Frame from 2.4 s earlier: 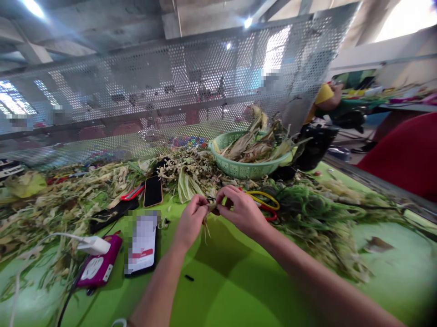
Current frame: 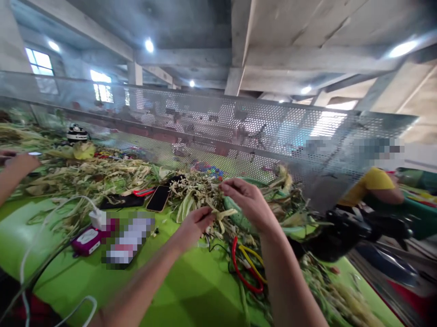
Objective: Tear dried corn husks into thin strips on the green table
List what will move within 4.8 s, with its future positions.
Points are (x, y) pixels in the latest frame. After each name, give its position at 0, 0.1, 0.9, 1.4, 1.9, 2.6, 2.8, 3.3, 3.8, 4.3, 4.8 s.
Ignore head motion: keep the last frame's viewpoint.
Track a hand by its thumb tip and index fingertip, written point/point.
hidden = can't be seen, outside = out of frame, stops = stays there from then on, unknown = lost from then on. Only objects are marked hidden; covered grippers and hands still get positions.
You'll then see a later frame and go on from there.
pale corn husk strips: (221, 216) (217, 217) (209, 211) (206, 209) (197, 200) (199, 204) (201, 211) (205, 212) (194, 204) (190, 204) (187, 205)
left hand: (218, 215)/(219, 221) (214, 217)/(218, 218) (211, 215)/(213, 220) (205, 210)/(205, 219) (196, 200)/(198, 201) (201, 203)/(202, 209) (206, 209)/(210, 210) (211, 216)/(214, 218) (195, 202)/(194, 202) stops
right hand: (223, 187)/(219, 188) (210, 194)/(207, 197) (210, 200)/(212, 207) (212, 202)/(216, 207) (204, 201)/(207, 201) (207, 203)/(208, 201) (202, 205)/(198, 203) (204, 203)/(203, 205) (202, 199)/(201, 201) (196, 208)/(198, 212) (193, 210)/(195, 214)

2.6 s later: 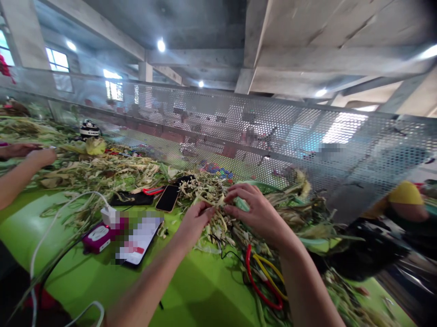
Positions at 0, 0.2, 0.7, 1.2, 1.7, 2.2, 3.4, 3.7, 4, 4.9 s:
pale corn husk strips: (216, 209) (218, 216) (222, 218) (210, 208) (204, 208) (202, 208) (208, 203) (209, 205) (209, 206) (206, 207)
left hand: (218, 208)/(217, 214) (223, 215)/(227, 216) (229, 223)/(232, 224) (211, 206)/(208, 205) (208, 203)/(203, 202) (208, 203)/(204, 205) (216, 210)/(215, 208) (217, 212)/(219, 208) (219, 216)/(218, 213) (208, 205)/(206, 205)
right hand: (226, 208)/(225, 205) (219, 210)/(215, 207) (221, 207)/(221, 210) (220, 204)/(219, 205) (211, 212)/(213, 217) (209, 215)/(211, 219) (214, 206)/(212, 208) (215, 203)/(217, 206) (215, 202)/(219, 206) (214, 205)/(216, 203)

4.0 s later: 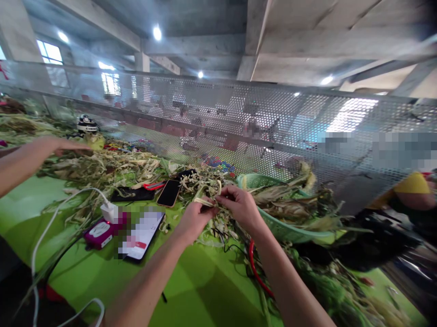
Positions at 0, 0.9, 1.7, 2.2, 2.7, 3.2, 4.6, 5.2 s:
left hand: (222, 210)/(221, 208) (210, 199)/(207, 200) (208, 198)/(205, 200) (212, 201)/(209, 199) (216, 206)/(214, 204) (218, 210)/(216, 208) (211, 199)/(212, 199) (216, 206)/(216, 207)
right hand: (217, 196)/(221, 201) (216, 199)/(219, 197) (213, 202)/(214, 206) (211, 195)/(213, 194) (215, 195)/(214, 195) (215, 196)/(217, 197) (217, 198)/(216, 199) (212, 201)/(216, 201)

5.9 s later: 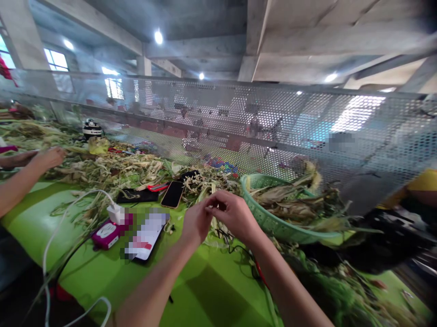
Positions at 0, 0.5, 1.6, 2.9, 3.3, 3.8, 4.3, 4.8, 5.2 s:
left hand: (211, 209)/(216, 207) (214, 202)/(212, 202) (214, 201)/(216, 201) (212, 208)/(214, 208) (214, 201)/(213, 203) (213, 201)/(214, 201) (213, 203)/(207, 200) (211, 203)/(210, 201) (211, 201)/(211, 200)
right hand: (210, 209)/(207, 206) (220, 204)/(216, 205) (215, 198)/(215, 199) (214, 197)/(213, 196) (214, 197)/(216, 200) (219, 195)/(221, 194) (214, 199)/(214, 202) (218, 199)/(218, 203) (218, 198)/(218, 202)

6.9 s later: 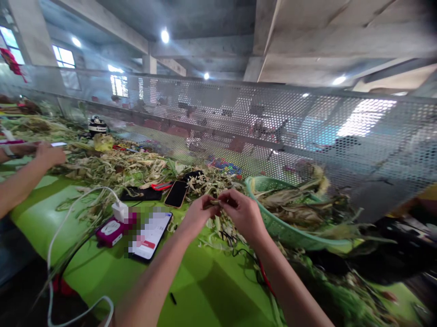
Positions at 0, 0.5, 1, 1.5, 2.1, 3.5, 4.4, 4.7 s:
pale corn husk strips: (216, 203) (218, 202) (215, 203) (218, 201) (220, 203) (226, 207) (215, 203) (217, 203)
left hand: (222, 207)/(218, 205) (217, 203)/(221, 201) (213, 200)/(217, 200) (215, 201)/(217, 205) (221, 209)/(226, 212) (227, 215)/(229, 221) (214, 202)/(214, 208) (216, 204)/(217, 210)
right hand: (223, 203)/(220, 200) (216, 203)/(218, 197) (223, 198)/(225, 197) (220, 203)/(224, 200) (221, 211)/(220, 204) (224, 199)/(227, 201) (224, 203)/(231, 210) (224, 200)/(223, 208)

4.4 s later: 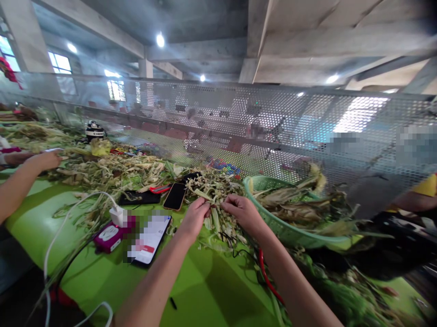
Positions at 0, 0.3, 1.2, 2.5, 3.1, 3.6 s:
left hand: (212, 203)/(212, 209) (214, 205)/(216, 210) (216, 204)/(217, 204) (213, 202)/(209, 199) (212, 201)/(213, 202) (213, 202)/(212, 205)
right hand: (222, 203)/(229, 211) (222, 201)/(222, 209) (225, 195)/(226, 191) (214, 213)/(214, 218) (218, 205)/(218, 204) (218, 205)/(217, 206)

